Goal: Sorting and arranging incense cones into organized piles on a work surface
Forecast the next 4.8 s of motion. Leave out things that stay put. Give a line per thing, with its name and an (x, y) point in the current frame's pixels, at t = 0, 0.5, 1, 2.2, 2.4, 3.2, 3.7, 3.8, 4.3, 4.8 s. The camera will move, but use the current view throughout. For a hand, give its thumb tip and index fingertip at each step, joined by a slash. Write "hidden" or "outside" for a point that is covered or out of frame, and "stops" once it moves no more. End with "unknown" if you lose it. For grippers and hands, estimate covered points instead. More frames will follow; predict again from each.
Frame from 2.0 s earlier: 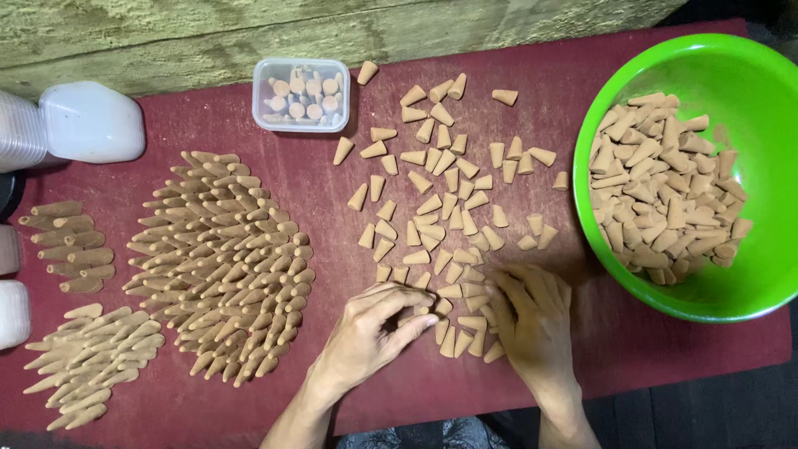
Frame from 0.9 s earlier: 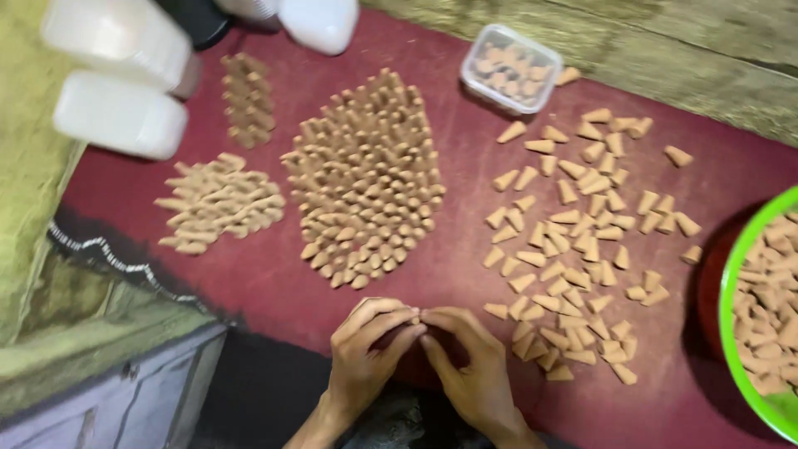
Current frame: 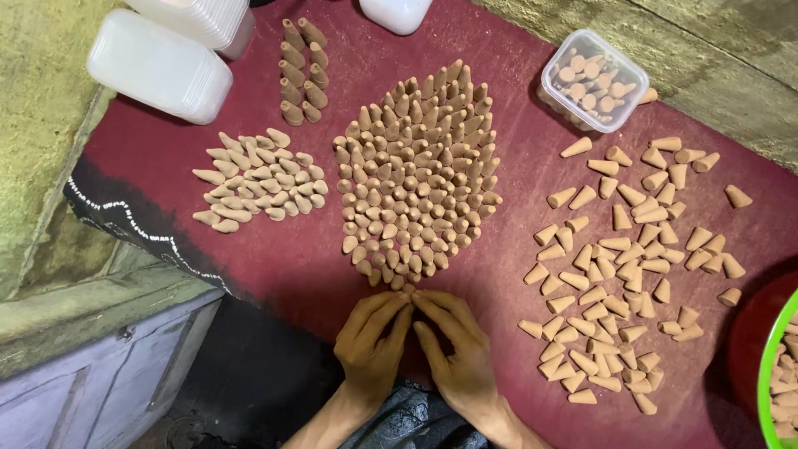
tan incense cone: (409, 289) (428, 284) stops
tan incense cone: hidden hidden hidden hidden hidden (558, 288) (518, 293) (509, 295) (466, 301) (438, 278)
left hand: (410, 303)/(407, 295) (431, 297)/(430, 291) (428, 292)/(425, 290) (471, 308)/(460, 318) (547, 325)/(541, 323) (611, 297)/(598, 266) (629, 352)/(644, 333) (620, 346)/(634, 337) (478, 344)/(474, 308) (454, 342)/(444, 300)
right hand: (418, 324)/(413, 296) (439, 319)/(437, 289) (437, 315)/(437, 282) (503, 331)/(509, 310) (588, 344)/(601, 333) (652, 350)/(662, 338) (616, 346)/(639, 342) (593, 348)/(617, 335) (481, 313)/(480, 300) (453, 293)/(448, 284)

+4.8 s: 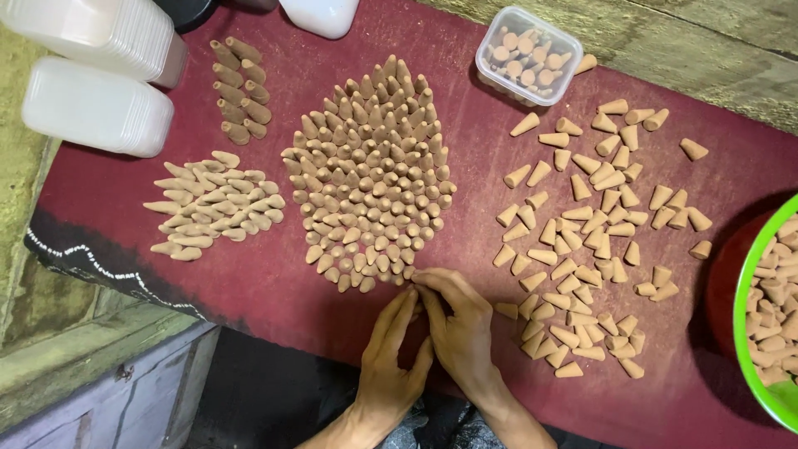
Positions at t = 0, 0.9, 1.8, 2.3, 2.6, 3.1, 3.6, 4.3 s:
tan incense cone: hidden hidden hidden (539, 289) (520, 285) (431, 271) (423, 261) (426, 264)
left hand: (428, 335)/(412, 295) (423, 327)/(415, 290) (554, 291)/(548, 282) (538, 295)/(533, 285) (511, 303)/(519, 284) (448, 324)/(439, 284) (440, 329)/(424, 286) (444, 331)/(426, 280)
right hand: (419, 286)/(413, 278) (427, 283)/(416, 267) (557, 291)/(565, 282) (546, 298)/(546, 290) (526, 294)/(522, 285) (450, 289)/(437, 269) (434, 281)/(434, 258) (437, 273)/(425, 255)

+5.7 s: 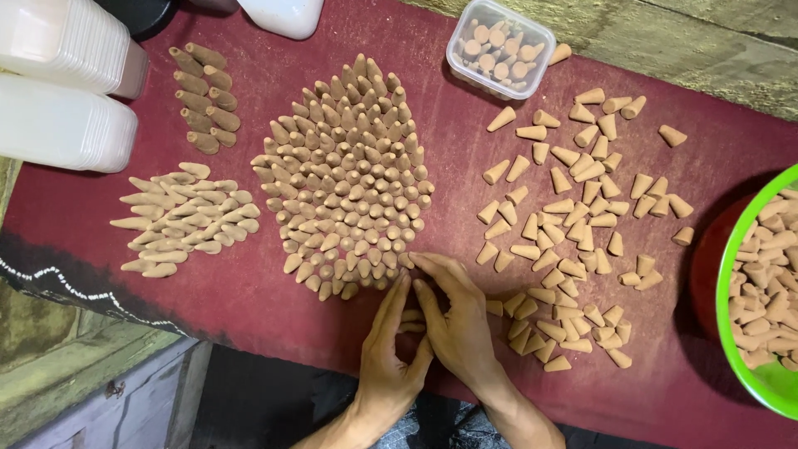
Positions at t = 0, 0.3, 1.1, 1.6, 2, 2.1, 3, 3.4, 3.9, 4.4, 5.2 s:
tan incense cone: hidden hidden hidden hidden hidden hidden (445, 269) (429, 257) (418, 250) (414, 249) (409, 259)
left hand: (427, 336)/(405, 280) (425, 335)/(403, 282) (492, 318)/(495, 304) (564, 297)/(554, 281) (552, 280)/(555, 273) (547, 281)/(557, 274) (459, 324)/(439, 274) (454, 327)/(426, 274) (462, 329)/(418, 265) (460, 325)/(420, 261) (472, 318)/(468, 290)
right hand: (418, 281)/(409, 255) (417, 283)/(412, 252) (530, 310)/(531, 300) (591, 298)/(591, 281) (570, 277)/(569, 262) (567, 277)/(565, 265) (459, 279)/(452, 265) (441, 266)/(430, 248) (436, 261)/(421, 246) (438, 264)/(423, 249) (505, 292)/(502, 270)

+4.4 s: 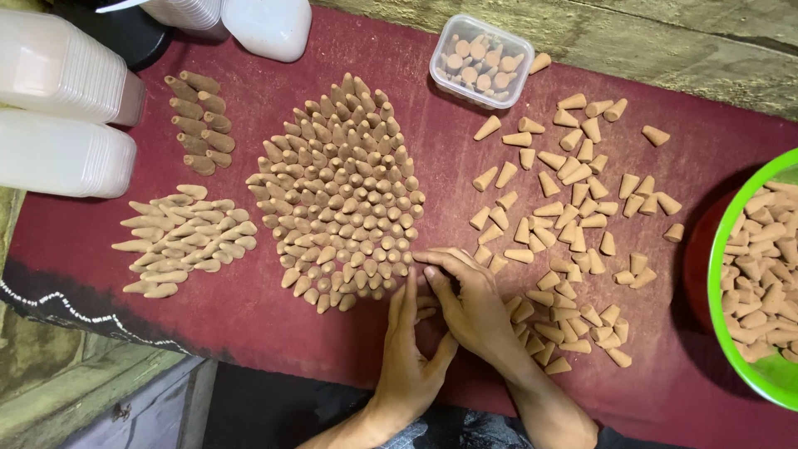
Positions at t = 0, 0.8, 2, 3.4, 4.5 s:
tan incense cone: hidden hidden hidden (617, 359) (558, 365)
tan incense cone: hidden hidden hidden (540, 358) (524, 366)
left hand: (454, 329)/(412, 268) (465, 321)/(460, 293) (542, 372)/(547, 338) (534, 342)/(541, 328) (526, 374)/(521, 351)
right hand: (429, 269)/(414, 256) (496, 294)/(493, 273) (548, 370)/(550, 346) (611, 363)/(625, 355) (567, 379)/(553, 358)

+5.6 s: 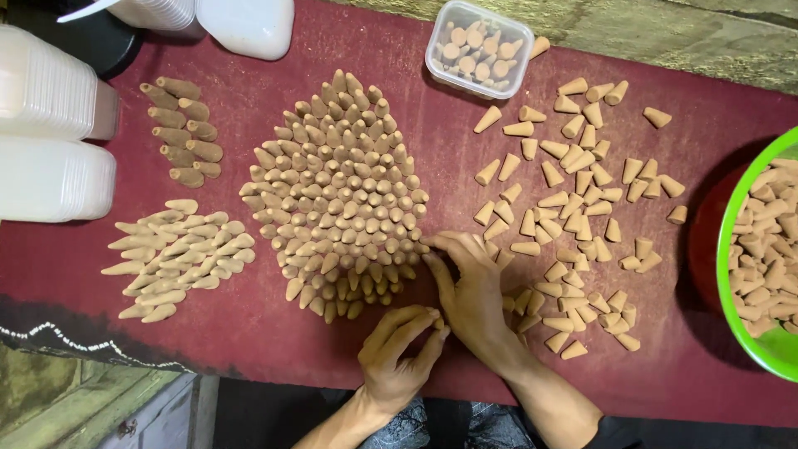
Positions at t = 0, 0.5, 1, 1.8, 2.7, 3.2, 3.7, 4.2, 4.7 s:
tan incense cone: (439, 323) (434, 317) (429, 315) (430, 225) (423, 224) (423, 224) (423, 224) hidden hidden
left hand: (442, 325)/(435, 316) (441, 322)/(433, 311) (434, 318)/(424, 309) (440, 322)/(432, 319) (447, 318)/(443, 320) (472, 317)/(470, 314) (519, 312)/(516, 285) (526, 307)/(522, 293) (533, 308)/(532, 294)
right hand: (427, 253)/(423, 241) (428, 252)/(423, 243) (439, 326)/(441, 299) (439, 231)/(429, 220) (548, 237)/(561, 227) (603, 267)/(614, 258) (641, 287)/(656, 279) (628, 314)/(637, 301) (616, 314)/(616, 296)

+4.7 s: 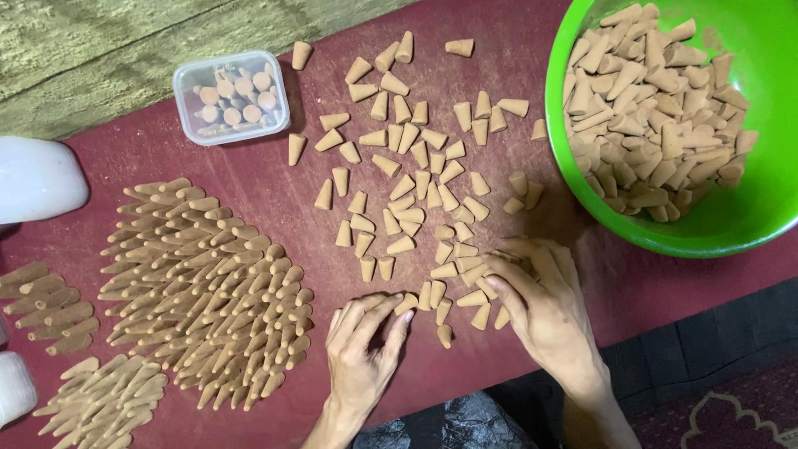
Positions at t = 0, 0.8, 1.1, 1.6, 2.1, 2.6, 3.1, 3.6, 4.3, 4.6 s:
tan incense cone: (475, 273) (485, 279) (483, 280) (479, 283) (481, 289) (480, 295) (354, 325) (256, 307) stops
tan incense cone: (444, 335) (444, 335) (444, 335) (444, 335) (444, 335) (440, 343) (375, 347) (357, 367) (357, 357) (350, 356)
left hand: (409, 312)/(401, 299) (429, 319)/(423, 296) (438, 321)/(434, 296) (436, 321)/(424, 296) (430, 336)/(427, 318) (445, 360)/(440, 340) (365, 371)/(351, 362) (327, 391)/(314, 384) (330, 378)/(315, 370) (327, 375)/(311, 370)
right hand: (487, 281)/(485, 260) (497, 285)/(491, 277) (494, 285)/(488, 278) (491, 284)/(486, 276) (488, 286)/(481, 281) (486, 295)/(482, 287) (367, 328)/(357, 324) (273, 307)/(263, 300) (279, 308)/(268, 303) (291, 330)/(288, 317)

